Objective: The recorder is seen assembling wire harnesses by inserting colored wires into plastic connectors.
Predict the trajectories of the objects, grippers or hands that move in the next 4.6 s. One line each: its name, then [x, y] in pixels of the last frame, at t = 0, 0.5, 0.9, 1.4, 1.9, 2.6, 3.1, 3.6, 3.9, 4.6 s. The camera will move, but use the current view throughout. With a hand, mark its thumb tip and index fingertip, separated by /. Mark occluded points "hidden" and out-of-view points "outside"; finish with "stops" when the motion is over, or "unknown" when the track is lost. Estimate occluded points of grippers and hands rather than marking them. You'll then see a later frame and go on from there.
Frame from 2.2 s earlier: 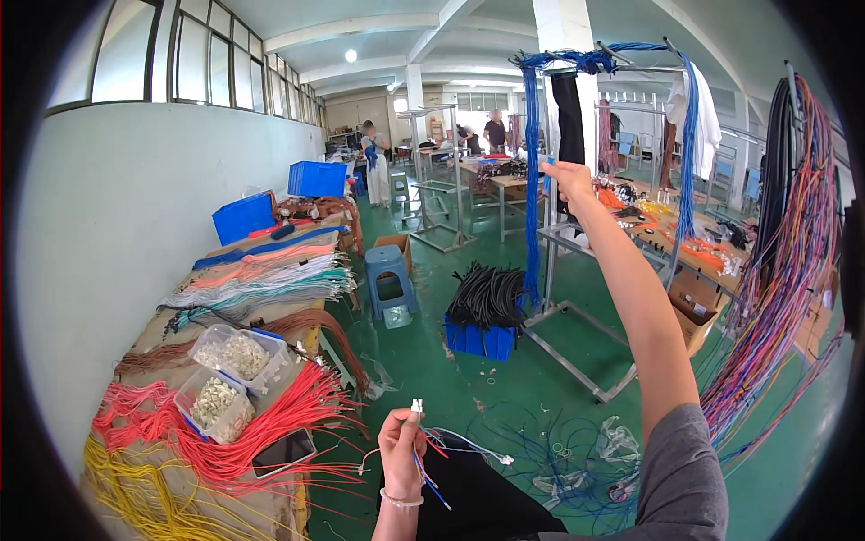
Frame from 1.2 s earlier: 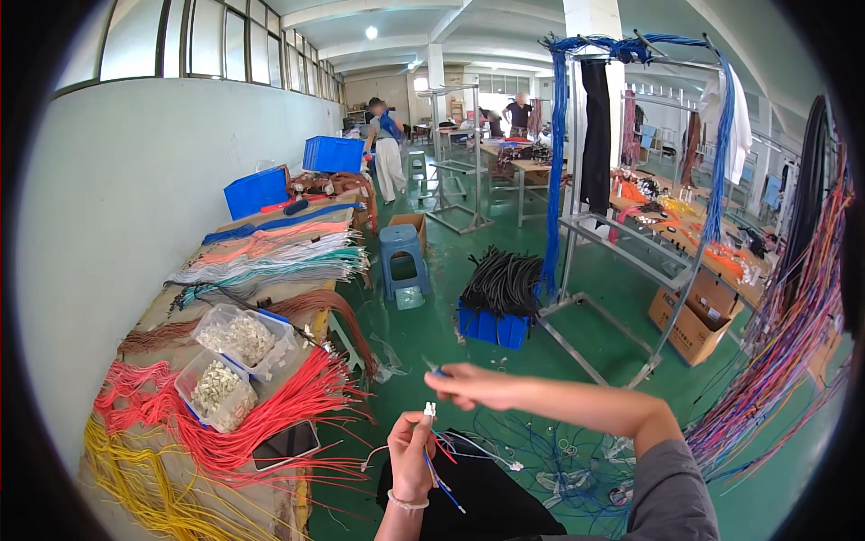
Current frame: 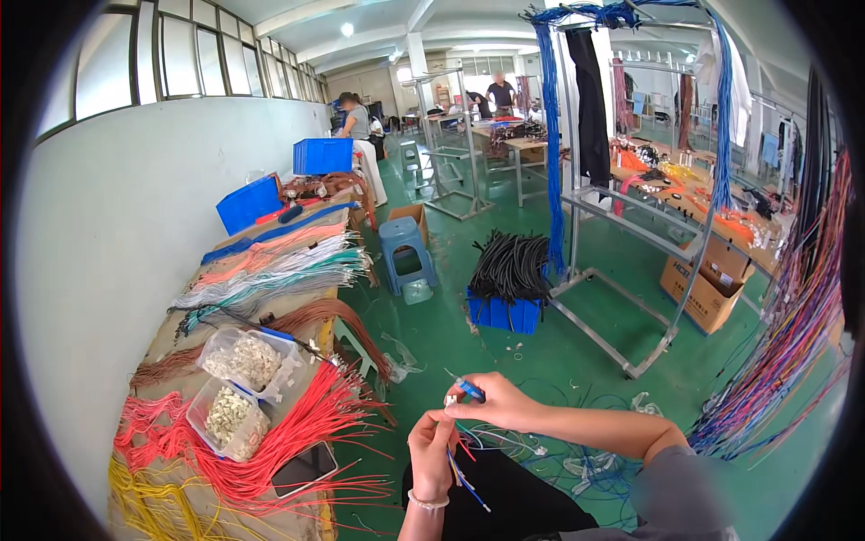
multicolored wire harness with white connector: [454, 438] [453, 450] [451, 446] [434, 453] [448, 453] [468, 462] [450, 467] [456, 471] [458, 475] [446, 473]
blue-handled pin tool: [469, 388] [455, 388] [447, 390] [483, 352] [454, 395] [457, 404] [462, 404] [460, 422] [464, 432] [456, 426]
left hand: [448, 415]/[453, 421] [451, 432]/[455, 438] [448, 437]/[451, 440] [420, 431]/[430, 438] [436, 435]/[448, 443] [471, 455]/[460, 454] [440, 448]/[443, 446] [444, 448]/[448, 450] [447, 454]/[453, 457] [430, 454]/[438, 464]
right hand: [450, 410]/[454, 404] [449, 409]/[441, 406] [444, 410]/[435, 406] [460, 364]/[464, 378] [433, 421]/[439, 426] [453, 412]/[453, 430] [447, 419]/[454, 425] [449, 449]/[445, 441] [458, 460]/[452, 442] [443, 449]/[441, 437]

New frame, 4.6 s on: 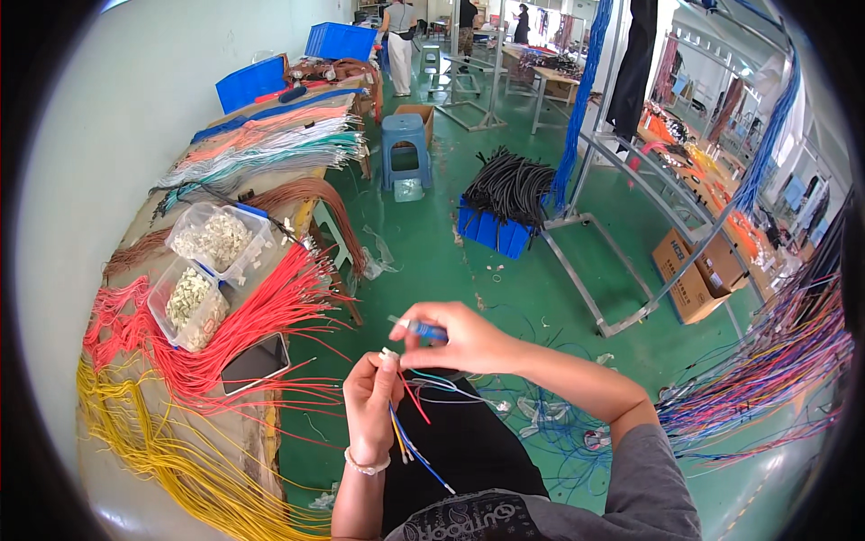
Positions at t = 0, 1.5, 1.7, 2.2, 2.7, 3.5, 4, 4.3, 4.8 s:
multicolored wire harness with white connector: [404, 384] [413, 377] [409, 376] [403, 372] [407, 370] [413, 368] [411, 359] [415, 353] [435, 309]
blue-handled pin tool: [426, 330] [427, 315] [429, 307] [427, 306] [434, 302] [432, 273] [456, 257] [466, 238] [483, 196]
left hand: [390, 357]/[397, 371] [408, 350]/[412, 355] [399, 351]/[416, 355] [398, 345]/[401, 350] [396, 335]/[403, 346] [379, 331]/[394, 340] [362, 330]/[372, 336] [364, 326]/[372, 332] [387, 273]/[395, 280]
right hand: [407, 355]/[406, 339] [411, 341]/[415, 331] [413, 330]/[419, 329] [407, 328]/[411, 324] [413, 306]/[414, 318] [421, 277]/[421, 292] [445, 246]/[439, 258] [453, 234]/[442, 241] [464, 195]/[459, 197]

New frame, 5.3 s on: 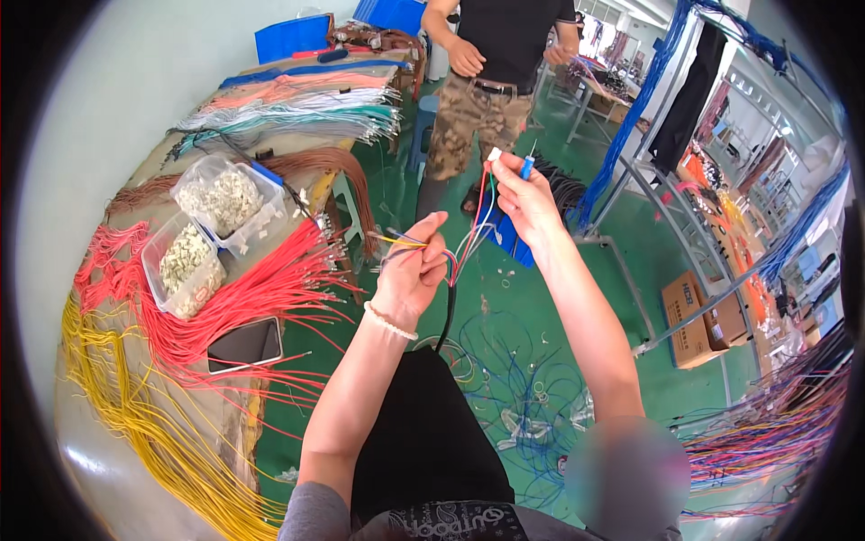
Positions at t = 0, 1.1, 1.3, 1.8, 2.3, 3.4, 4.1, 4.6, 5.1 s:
multicolored wire harness with white connector: [454, 268] [452, 232] [454, 243] [422, 245] [358, 276] [385, 277] [390, 265] [388, 266] [403, 266]
blue-handled pin tool: [527, 166] [282, 170] [239, 177] stops
left hand: [427, 218]/[440, 218] [455, 187]/[462, 200] [455, 195]/[461, 204] [355, 217]/[373, 222] [340, 229]/[355, 235] [387, 294]/[379, 284] [386, 292]/[382, 282] [381, 287]/[388, 292] [378, 274]/[373, 263]
right hand: [500, 163]/[494, 156] [481, 161]/[465, 161] [480, 164]/[467, 164] [465, 233]/[464, 208] [351, 314]/[349, 304] [400, 227]/[395, 221] [402, 220]/[396, 222] [406, 219]/[397, 224] [430, 209]/[425, 215]

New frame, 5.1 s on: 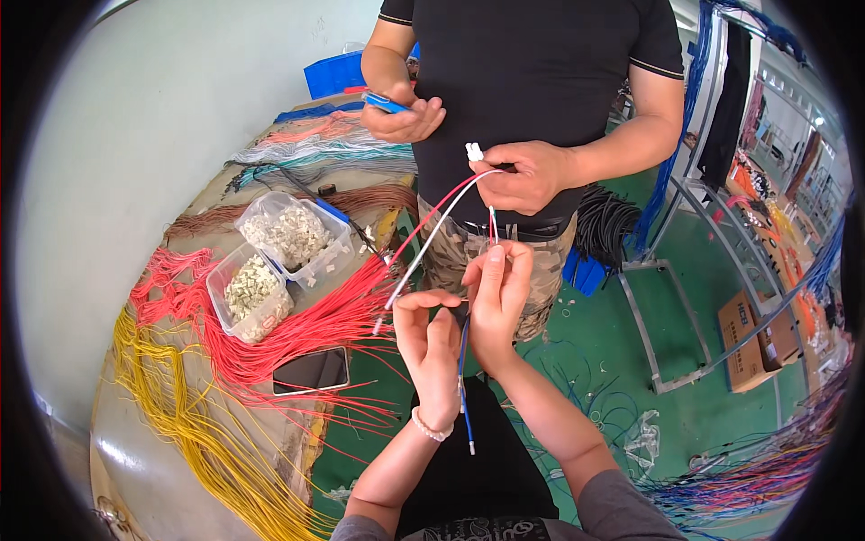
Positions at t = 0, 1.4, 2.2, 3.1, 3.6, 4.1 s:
multicolored wire harness with white connector: [469, 304] [495, 307] [492, 304] stops
left hand: [446, 311]/[441, 301] [448, 367]/[448, 361] stops
right hand: [493, 251]/[488, 256] [493, 243]/[484, 250] [487, 249]/[483, 255] [479, 246]/[472, 250] [481, 246]/[473, 250] [486, 244]/[480, 250]

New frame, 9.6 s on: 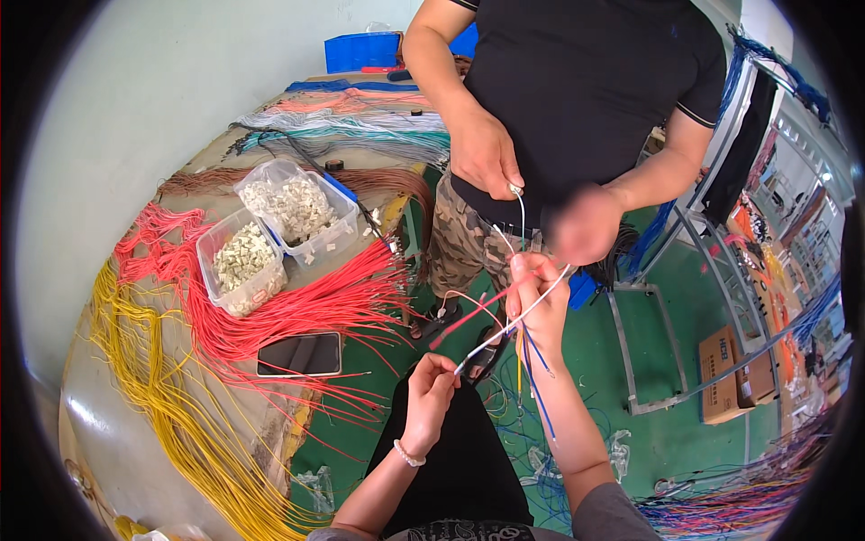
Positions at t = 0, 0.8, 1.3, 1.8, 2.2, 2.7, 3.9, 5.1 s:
multicolored wire harness with white connector: [520, 318] [546, 337] [534, 329] [531, 328] [536, 337] [539, 359] [501, 435] [478, 421]
left hand: [451, 373]/[454, 369] [476, 283]/[471, 220] [536, 225]/[536, 177] [598, 234]/[610, 199] [633, 262]/[624, 234] [473, 285]/[479, 277] [434, 419]/[434, 410] [411, 383]/[419, 378]
right hand: [518, 260]/[512, 263] [541, 305]/[531, 304] [524, 315]/[518, 315] [516, 322]/[513, 325] [510, 327]/[507, 326] [543, 347]/[532, 341] [480, 436]/[479, 428] [526, 396]/[489, 437]

